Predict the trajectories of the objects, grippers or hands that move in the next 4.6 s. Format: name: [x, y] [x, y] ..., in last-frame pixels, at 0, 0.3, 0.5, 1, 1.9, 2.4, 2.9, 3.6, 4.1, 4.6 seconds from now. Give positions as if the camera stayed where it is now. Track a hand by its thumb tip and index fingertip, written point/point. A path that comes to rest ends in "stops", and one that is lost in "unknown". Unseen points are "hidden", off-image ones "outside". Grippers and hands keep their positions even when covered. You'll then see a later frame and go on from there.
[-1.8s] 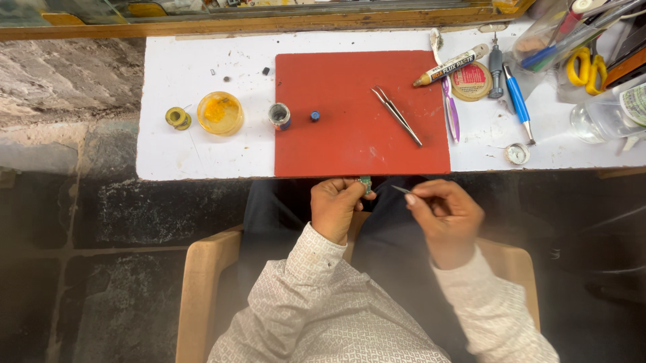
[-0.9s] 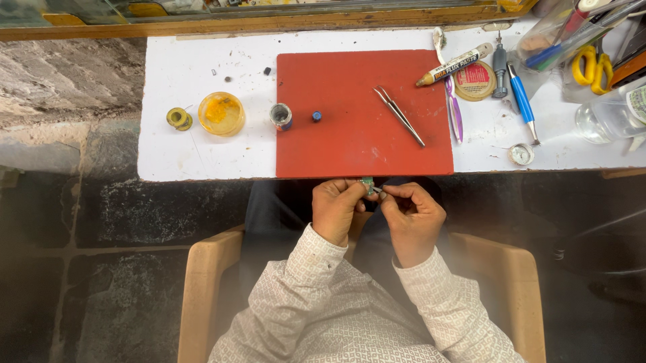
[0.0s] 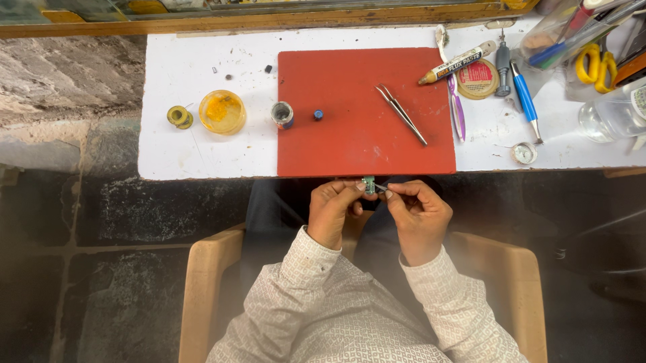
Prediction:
steel scalpel blade: [384, 189] [384, 188] [385, 190] [392, 190] [413, 184] [398, 158] [375, 130] stops
left hand: [361, 185]/[367, 191] [361, 188]/[364, 185] [354, 189]/[359, 185] [341, 193]/[354, 197] [347, 133]/[355, 134] [352, 138]/[353, 129] [354, 136]/[350, 135] [360, 140]/[355, 142] [343, 148]/[339, 149] [337, 150]/[335, 149]
right hand: [391, 194]/[390, 189] [390, 194]/[390, 189] [392, 195]/[393, 189] [399, 196]/[401, 190] [420, 190]/[424, 184] [403, 160]/[398, 149] [376, 140]/[377, 129] [374, 139]/[371, 138] [381, 146]/[384, 151] [396, 157]/[380, 149]

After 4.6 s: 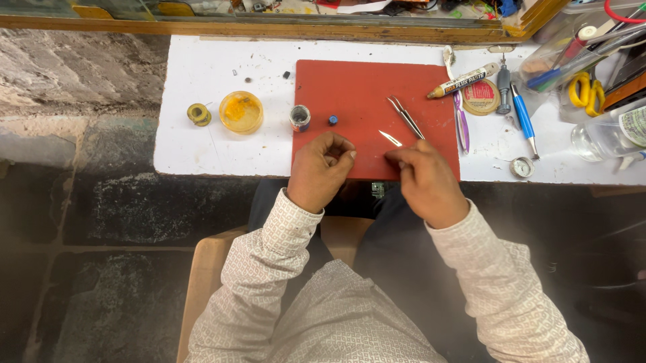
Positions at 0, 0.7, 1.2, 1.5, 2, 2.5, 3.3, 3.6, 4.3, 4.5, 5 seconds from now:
steel scalpel blade: [391, 138] [391, 138] [391, 138] [391, 138] [391, 138] [391, 138] [391, 138] [391, 138] [397, 134] [395, 158] [389, 172]
left hand: [352, 153]/[350, 153] [369, 184]/[368, 183] [384, 166]/[385, 162] [381, 163]/[386, 164] [371, 161]/[379, 164] [368, 158]/[379, 164] [364, 171]/[377, 176] [360, 170]/[374, 174] [361, 166]/[371, 169] [367, 167]/[375, 170] [371, 167]/[376, 174]
right hand: [407, 164]/[391, 155] [422, 191]/[404, 175] [408, 195]/[393, 167] [401, 195]/[387, 165] [405, 190]/[395, 164] [396, 165]/[403, 156] [392, 170]/[390, 162] [399, 143]/[404, 135] [401, 138]/[405, 136] [404, 165]/[402, 158] [399, 178]/[399, 170]

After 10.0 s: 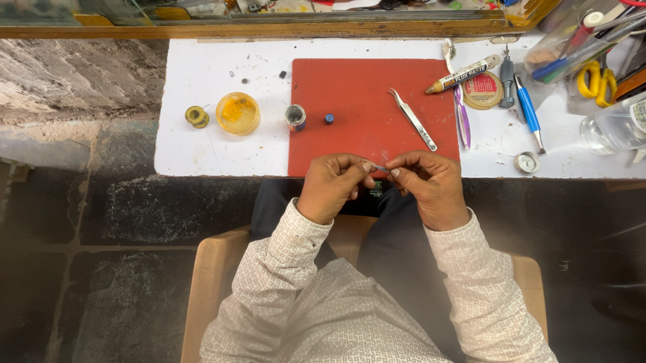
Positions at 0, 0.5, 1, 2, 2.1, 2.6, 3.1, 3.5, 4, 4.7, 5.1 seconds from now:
steel scalpel blade: [383, 168] [391, 159] [392, 137] [398, 141] stops
curved metal tweezers: [413, 120] [413, 120] [413, 120] [416, 175] [412, 175] [400, 171] [401, 171] [400, 172] [400, 173] [408, 181] [416, 196]
left hand: [367, 164]/[374, 170] [360, 164]/[371, 167] [361, 162]/[370, 165] [354, 157]/[368, 158] [355, 159]/[368, 158] [353, 158]/[368, 159] [358, 162]/[372, 168] [358, 163]/[371, 169] [359, 164]/[372, 171] [357, 165]/[370, 168] [352, 191]/[357, 194]
right hand: [395, 170]/[393, 164] [402, 164]/[398, 157] [400, 137]/[404, 131] [405, 174]/[411, 156] [399, 176]/[406, 159] [395, 174]/[396, 162] [400, 173]/[399, 164] [400, 173]/[399, 163] [400, 172]/[399, 167] [404, 185]/[404, 172] [413, 202]/[413, 188]

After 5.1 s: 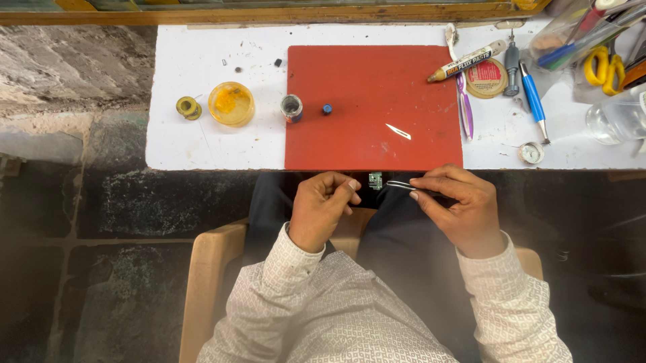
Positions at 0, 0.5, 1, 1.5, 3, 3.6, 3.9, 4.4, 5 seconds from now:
left hand: [352, 183]/[357, 186] [364, 183]/[369, 186] [366, 178]/[375, 182] stops

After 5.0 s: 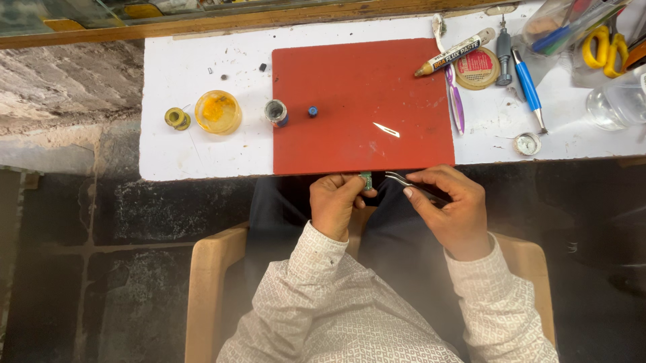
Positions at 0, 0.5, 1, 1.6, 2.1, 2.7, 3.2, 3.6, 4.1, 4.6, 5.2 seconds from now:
curved metal tweezers: [416, 188] [422, 194] [424, 194] [422, 196] [426, 197] [427, 197] [426, 198] [427, 198] [428, 198] [427, 195] [414, 200]
right hand: [408, 191]/[411, 176] [414, 197]/[418, 182] [417, 198]/[420, 183] [416, 199]/[419, 185] [419, 199]/[422, 185] [420, 199]/[422, 186] [419, 200]/[422, 186] [421, 201]/[425, 187] [422, 201]/[425, 187] [420, 199]/[427, 184] [403, 202]/[397, 186]

